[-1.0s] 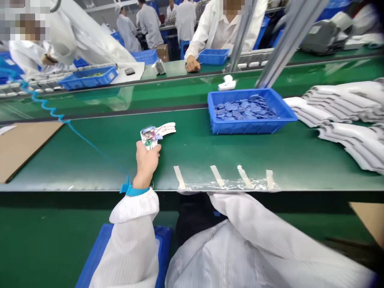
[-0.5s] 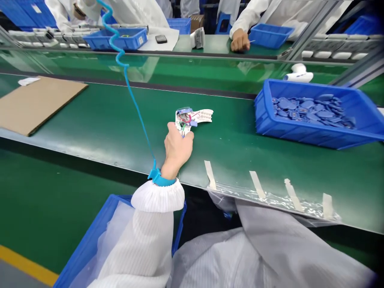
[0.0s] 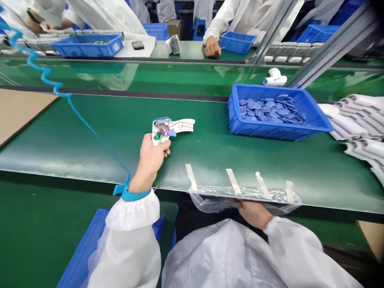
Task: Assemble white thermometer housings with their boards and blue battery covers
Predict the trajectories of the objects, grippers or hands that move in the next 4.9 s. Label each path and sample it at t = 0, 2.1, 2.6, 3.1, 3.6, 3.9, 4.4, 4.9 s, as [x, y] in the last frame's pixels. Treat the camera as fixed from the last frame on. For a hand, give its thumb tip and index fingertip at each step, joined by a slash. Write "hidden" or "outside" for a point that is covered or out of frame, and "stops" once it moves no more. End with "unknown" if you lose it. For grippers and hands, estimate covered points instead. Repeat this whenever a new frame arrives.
white thermometer housing with circuit board: [166, 130] [260, 148] [261, 155] [269, 157] [264, 153] [261, 156] [226, 151] [211, 145]
white housing half shell: hidden [297, 159] [268, 158] [273, 161] [262, 153] [260, 156] [228, 152] [211, 145]
left hand: [170, 142]/[162, 140] [264, 131]/[256, 149] [274, 154]/[260, 150] [279, 164]/[261, 156] [268, 165]/[261, 155] [267, 167]/[252, 163] [217, 154]/[218, 148] [223, 116]/[208, 132]

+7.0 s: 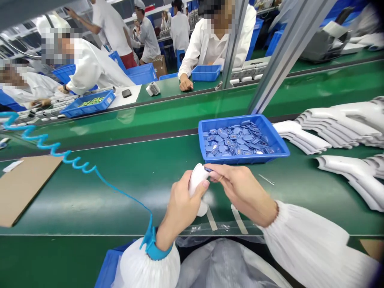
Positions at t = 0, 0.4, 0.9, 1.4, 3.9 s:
white thermometer housing with circuit board: [199, 188] [202, 194] [208, 199] [204, 204] hidden
white housing half shell: [197, 188] [205, 194] [210, 202] [206, 206] hidden
blue battery cover: [208, 170] [217, 178] [226, 200] [237, 226] hidden
left hand: [207, 181]/[204, 182] [217, 191]/[215, 182] [198, 183]/[196, 198] [192, 180]/[196, 193] unknown
right hand: [214, 172]/[201, 174] [217, 182]/[213, 172] [220, 203]/[215, 199] [214, 200]/[213, 221] outside

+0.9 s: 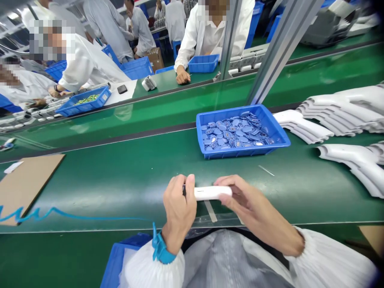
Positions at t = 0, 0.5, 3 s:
blue battery cover: [223, 193] [234, 217] hidden
right hand: [216, 195]/[212, 192] [211, 193]/[211, 214] outside

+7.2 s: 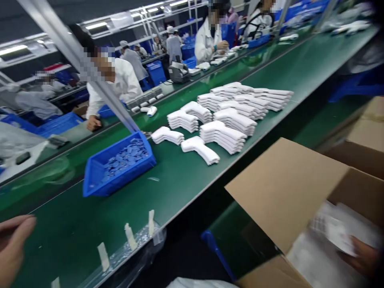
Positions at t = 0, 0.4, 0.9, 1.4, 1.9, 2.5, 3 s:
stack of white housing shells: [279, 215] [239, 203] [171, 182] [177, 177] [167, 123] [166, 129] [187, 124]

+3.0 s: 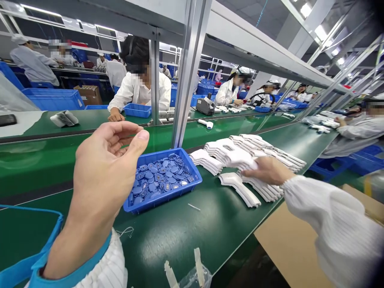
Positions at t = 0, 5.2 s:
stack of white housing shells: [239, 161] [243, 183]

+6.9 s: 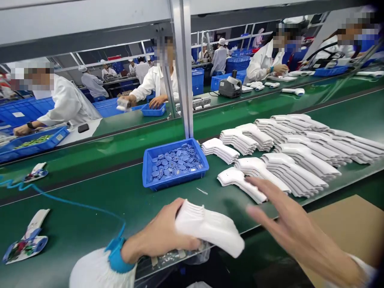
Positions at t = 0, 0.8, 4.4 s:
stack of white housing shells: [208, 226] [231, 204] hidden
second white housing with circuit board: [36, 172] hidden [85, 236]
left hand: [199, 246]/[195, 212] [217, 182]/[221, 177] [141, 245]/[137, 223]
right hand: [244, 205]/[243, 177] [249, 218]/[241, 200] [141, 230]/[144, 229]

